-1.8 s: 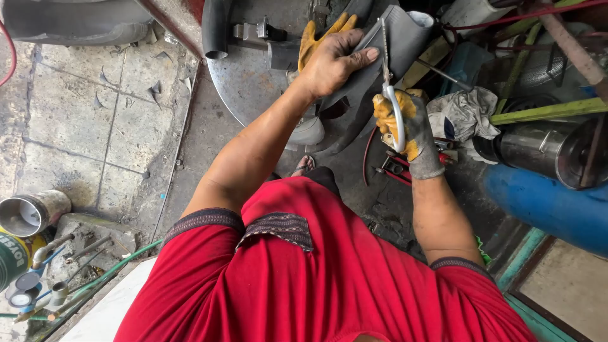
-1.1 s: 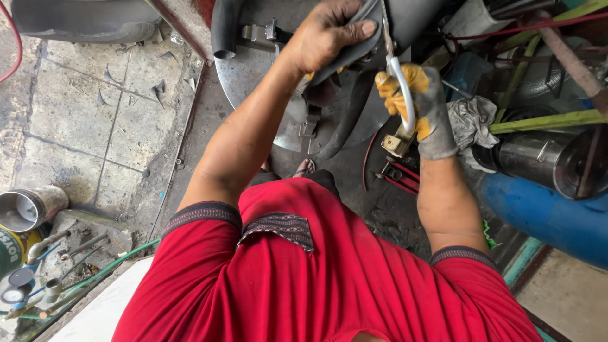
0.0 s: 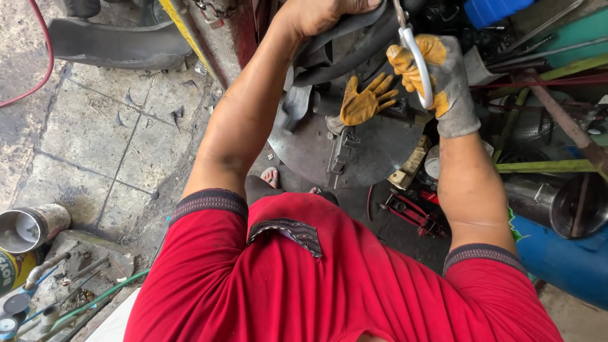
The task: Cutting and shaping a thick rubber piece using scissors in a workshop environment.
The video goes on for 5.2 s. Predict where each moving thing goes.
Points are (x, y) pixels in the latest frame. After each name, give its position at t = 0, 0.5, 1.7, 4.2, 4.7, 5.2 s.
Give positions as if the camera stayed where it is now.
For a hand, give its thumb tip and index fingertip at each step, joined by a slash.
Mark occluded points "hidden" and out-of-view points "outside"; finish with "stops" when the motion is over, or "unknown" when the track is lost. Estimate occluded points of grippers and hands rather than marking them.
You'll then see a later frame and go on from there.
white-handled scissors: (407, 36) (405, 32) (394, 134) hidden (409, 88) (387, 169)
wide dark rubber sheet: hidden (364, 42) (311, 89) (356, 104) (357, 87) (375, 101)
short curved rubber offcut: hidden (339, 23) hidden (175, 108) stops
right hand: (392, 59)/(408, 71) (394, 58)/(394, 58) (387, 136)/(375, 149) unknown

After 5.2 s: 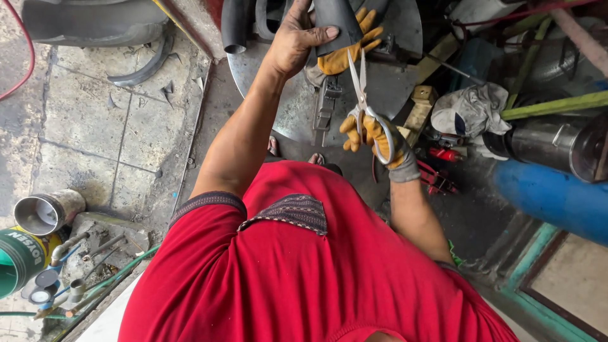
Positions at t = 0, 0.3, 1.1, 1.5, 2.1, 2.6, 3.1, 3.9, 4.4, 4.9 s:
white-handled scissors: (363, 106) (361, 98) (354, 78) (352, 81) (352, 74) (349, 73) (349, 78) (349, 68) stops
wide dark rubber sheet: (337, 23) (330, 26) (328, 24) (324, 24) (330, 23) (328, 20) (329, 17) (332, 16) (338, 13) (340, 14)
left hand: (337, 33)/outside (332, 34)/outside (331, 38)/outside (330, 40)/outside (333, 42)/outside (327, 26)/outside (331, 17)/(330, 0) (332, 29)/(330, 6) (337, 22)/(336, 6) (338, 30)/(337, 7)
right hand: (367, 122)/(342, 128) (360, 109)/(343, 118) (347, 92)/(342, 104) (343, 92)/(344, 110) (341, 84)/(346, 102) (338, 89)/(339, 95) (338, 87)/(337, 95) (336, 78)/(337, 80) (337, 82)/(337, 86) (338, 73)/(336, 82)

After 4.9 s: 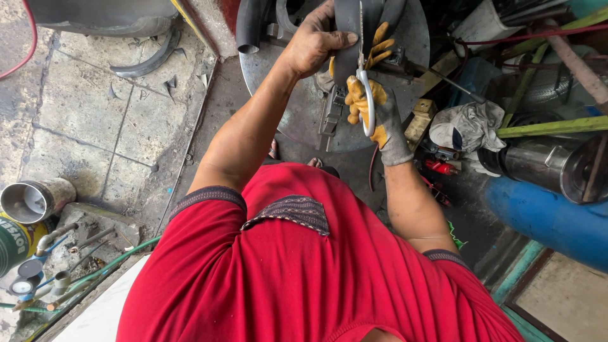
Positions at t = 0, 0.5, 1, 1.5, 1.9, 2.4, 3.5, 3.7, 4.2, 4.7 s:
white-handled scissors: (362, 73) (356, 81) (357, 80) (360, 76) (359, 77) (361, 77) (355, 80) (355, 77) (352, 76) (351, 81)
wide dark rubber sheet: (358, 24) (352, 19) (349, 19) (351, 22) (355, 19) (356, 17) (344, 12) (347, 20) (340, 17) (337, 19)
left hand: (354, 39)/(355, 17) (348, 25)/(351, 10) (348, 33)/(348, 13) (348, 28)/(350, 11) (351, 34)/(352, 14) (352, 31)/(349, 14) (344, 30)/(339, 14) (346, 40)/(348, 14) (339, 40)/(339, 17) (337, 46)/(338, 18)
right hand: (350, 81)/(347, 90) (345, 88)/(347, 102) (346, 87)/(346, 101) (349, 86)/(350, 99) (348, 86)/(350, 98) (349, 84)/(349, 100) (342, 88)/(347, 106) (343, 86)/(341, 94) (341, 84)/(344, 101) (338, 88)/(339, 102)

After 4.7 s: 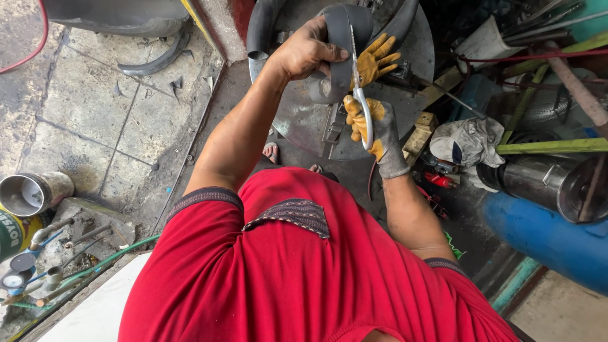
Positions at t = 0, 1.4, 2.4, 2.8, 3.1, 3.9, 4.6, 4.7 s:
wide dark rubber sheet: (348, 30) (344, 18) (336, 21) (338, 23) (338, 22) (337, 24) (349, 33) (345, 28)
left hand: (347, 56)/(349, 29) (341, 35)/(344, 11) (336, 43)/(334, 13) (337, 48)/(337, 11) (336, 53)/(339, 19) (339, 58)/(339, 34) (347, 55)/(348, 33) (345, 47)/(348, 26)

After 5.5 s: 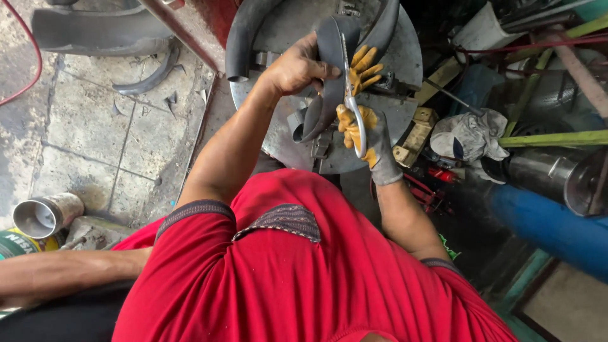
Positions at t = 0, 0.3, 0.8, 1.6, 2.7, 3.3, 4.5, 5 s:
white-handled scissors: (350, 99) (345, 94) (326, 77) (313, 60) (320, 57) (318, 46) (324, 32) (330, 23)
wide dark rubber sheet: (338, 44) (331, 19) (315, 12) outside outside outside outside outside
left hand: (338, 72)/(340, 50) (334, 49)/(336, 26) (312, 42)/(316, 19) (304, 29)/(305, 3) outside outside outside outside
right hand: (339, 111)/(336, 117) (334, 101)/(334, 112) (312, 88)/(317, 91) (303, 64)/(302, 75) (309, 68)/(310, 80) (306, 55)/(302, 78) (315, 38)/(307, 71) (317, 30)/(312, 57)

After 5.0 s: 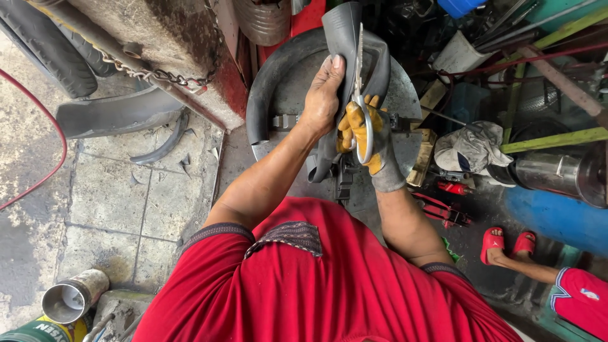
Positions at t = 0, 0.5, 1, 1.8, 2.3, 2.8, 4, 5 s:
white-handled scissors: (358, 98) (363, 91) (363, 98) (410, 94) (342, 203) (364, 196) (372, 252) (411, 238)
wide dark rubber sheet: (345, 40) (346, 42) (347, 59) (352, 104) hidden hidden (392, 185) (410, 190)
long dark rubber strip: hidden hidden (325, 166) (324, 172) (306, 129) (132, 211) hidden hidden
left hand: (339, 59)/(351, 58) (342, 63)/(355, 63) (351, 73)/(355, 85) (342, 111)/(340, 122) (289, 107)/(281, 112) (112, 237)/(114, 244) (391, 201)/(377, 197) (426, 202)/(402, 202)
right hand: (349, 105)/(344, 125) (356, 100)/(351, 123) (358, 109)/(352, 128) (407, 114)/(397, 122) (330, 211)/(338, 216) (354, 210)/(364, 212) (364, 260)/(354, 256) (402, 244)/(390, 246)

